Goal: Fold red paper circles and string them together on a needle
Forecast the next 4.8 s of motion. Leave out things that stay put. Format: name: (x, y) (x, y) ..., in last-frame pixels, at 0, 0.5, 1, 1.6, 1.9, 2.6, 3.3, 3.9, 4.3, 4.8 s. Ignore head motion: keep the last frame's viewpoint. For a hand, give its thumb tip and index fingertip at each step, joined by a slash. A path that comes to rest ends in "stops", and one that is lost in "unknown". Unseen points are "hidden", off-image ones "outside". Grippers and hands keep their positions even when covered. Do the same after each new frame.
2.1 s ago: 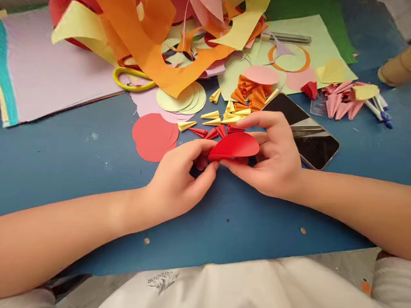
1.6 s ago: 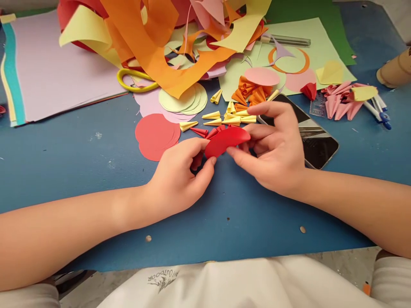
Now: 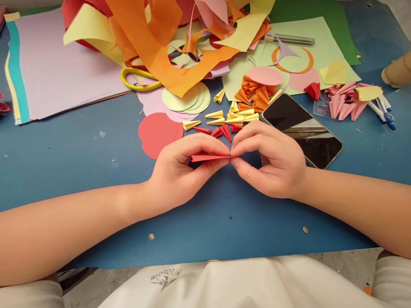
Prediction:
red paper circle: (211, 157) (209, 159) (217, 156) (218, 148) (220, 144) (212, 140) (217, 151) (224, 149) (221, 146) (220, 148)
left hand: (232, 160)/(229, 162) (237, 160)/(224, 168) (231, 144)/(226, 153) (205, 128)/(206, 139) (219, 128)/(196, 134) (229, 144)/(192, 156) (220, 149)/(193, 132) (227, 165)/(228, 141) (224, 164)/(229, 137) (219, 157)/(219, 148)
right hand: (231, 162)/(229, 165) (233, 160)/(234, 170) (239, 158)/(238, 159) (238, 152)/(239, 166) (240, 149)/(243, 164) (237, 146)/(232, 149) (241, 150)/(233, 151) (231, 159)/(229, 142) (230, 155)/(223, 139) (233, 149)/(228, 147)

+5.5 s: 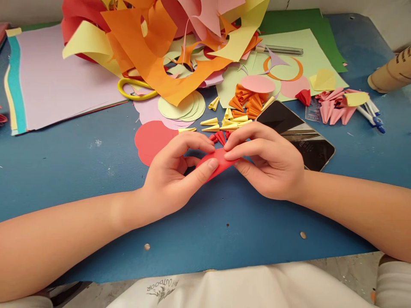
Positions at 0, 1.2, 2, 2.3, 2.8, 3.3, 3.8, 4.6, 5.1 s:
red paper circle: (219, 161) (216, 153) (218, 146) (227, 161) (220, 155) (223, 160) (227, 159) (213, 152) (217, 149)
left hand: (223, 161)/(214, 158) (224, 167)/(213, 135) (182, 127)/(200, 127) (199, 139)/(199, 132) (228, 177)/(221, 154) (221, 167)/(219, 151) (223, 166)/(213, 164) (231, 173)/(200, 133) (224, 167)/(214, 144)
right hand: (232, 160)/(223, 166) (218, 174)/(222, 139) (224, 161)/(221, 154) (232, 160)/(229, 164) (217, 183)/(221, 168) (223, 167)/(210, 160) (222, 168)/(210, 152) (245, 174)/(227, 164) (221, 159)/(221, 160)

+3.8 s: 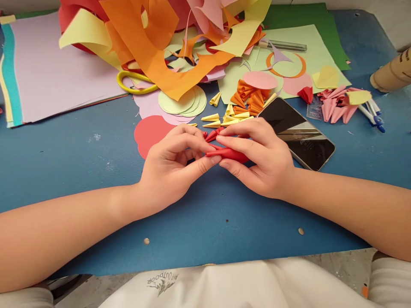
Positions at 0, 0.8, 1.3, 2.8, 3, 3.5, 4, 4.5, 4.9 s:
red paper circle: (228, 155) (214, 148) (218, 145) (213, 155) (213, 155) (210, 154) stops
left hand: (223, 162)/(214, 160) (232, 168)/(202, 128) (225, 163)/(215, 140) (229, 161)/(218, 153) (234, 164)/(219, 154) (229, 162)/(217, 152) (227, 162)/(215, 152) (233, 160)/(217, 152) (221, 162)/(213, 154)
right hand: (222, 164)/(211, 147) (246, 170)/(228, 159) (222, 155)/(222, 156) (222, 155)/(229, 143) (221, 155)/(228, 139) (221, 152)/(228, 137) (223, 149)/(228, 141) (222, 152)/(228, 145) (232, 147)/(234, 148)

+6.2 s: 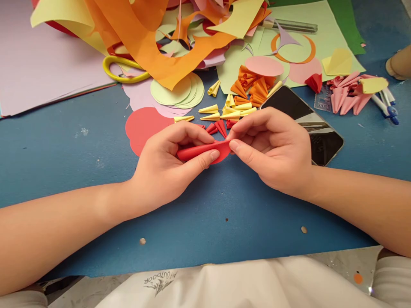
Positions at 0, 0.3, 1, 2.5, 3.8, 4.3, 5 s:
red paper circle: (205, 151) (206, 153) (205, 154) (209, 151) (221, 161) (220, 166) (215, 162)
left hand: (234, 159)/(207, 151) (227, 157)/(216, 148) (237, 157)/(219, 155) (235, 162)/(220, 142) (218, 170)/(236, 152) (220, 175)/(237, 154) (225, 166)/(223, 165)
right hand: (227, 147)/(232, 139) (223, 148)/(231, 141) (222, 152)/(231, 141) (233, 135)/(236, 138) (219, 174)/(222, 153) (219, 178)/(225, 162) (217, 169)/(219, 154)

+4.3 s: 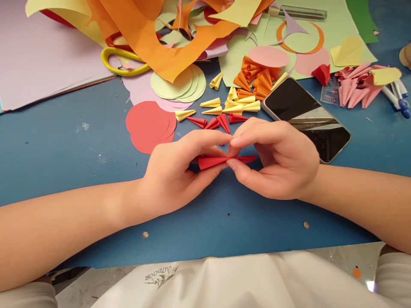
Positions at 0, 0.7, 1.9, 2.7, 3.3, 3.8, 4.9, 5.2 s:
red paper circle: (222, 161) (217, 157) (218, 146) (230, 148) (223, 139) (232, 137) (219, 132) (218, 143)
left hand: (222, 170)/(239, 149) (227, 161)/(225, 160) (219, 137)/(208, 147) (237, 166)/(219, 163) (222, 145)/(217, 129) (225, 156)/(222, 135) (219, 145)/(216, 145) (221, 152)/(214, 160)
right hand: (221, 173)/(227, 156) (219, 163)/(222, 148) (234, 137)/(236, 149) (234, 137)/(240, 147) (226, 149)/(236, 156) (224, 148)/(231, 141) (222, 143)/(235, 107) (216, 153)/(230, 117)

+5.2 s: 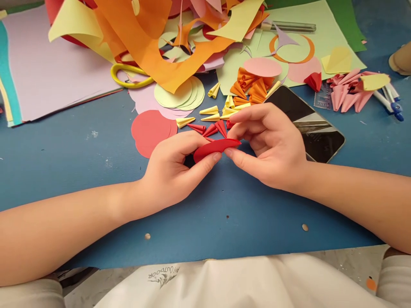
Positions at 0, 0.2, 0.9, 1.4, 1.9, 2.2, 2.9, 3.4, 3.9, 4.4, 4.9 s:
left hand: (219, 156)/(212, 164) (219, 155)/(197, 168) (219, 156)/(223, 160) (208, 152)/(221, 138) (210, 159)/(215, 131) (208, 153)/(216, 136) (218, 159)/(216, 139) (219, 162)/(219, 138) (211, 160)/(213, 161) (213, 151)/(207, 158) (222, 153)/(212, 146)
right hand: (214, 158)/(226, 124) (225, 142)/(236, 123) (227, 145)/(230, 144) (225, 159)/(229, 147) (225, 152)/(227, 137) (216, 161)/(219, 138) (222, 157)/(219, 154) (221, 160)/(217, 163) (214, 173)/(223, 163) (224, 145)/(231, 148) (229, 131)/(235, 134)

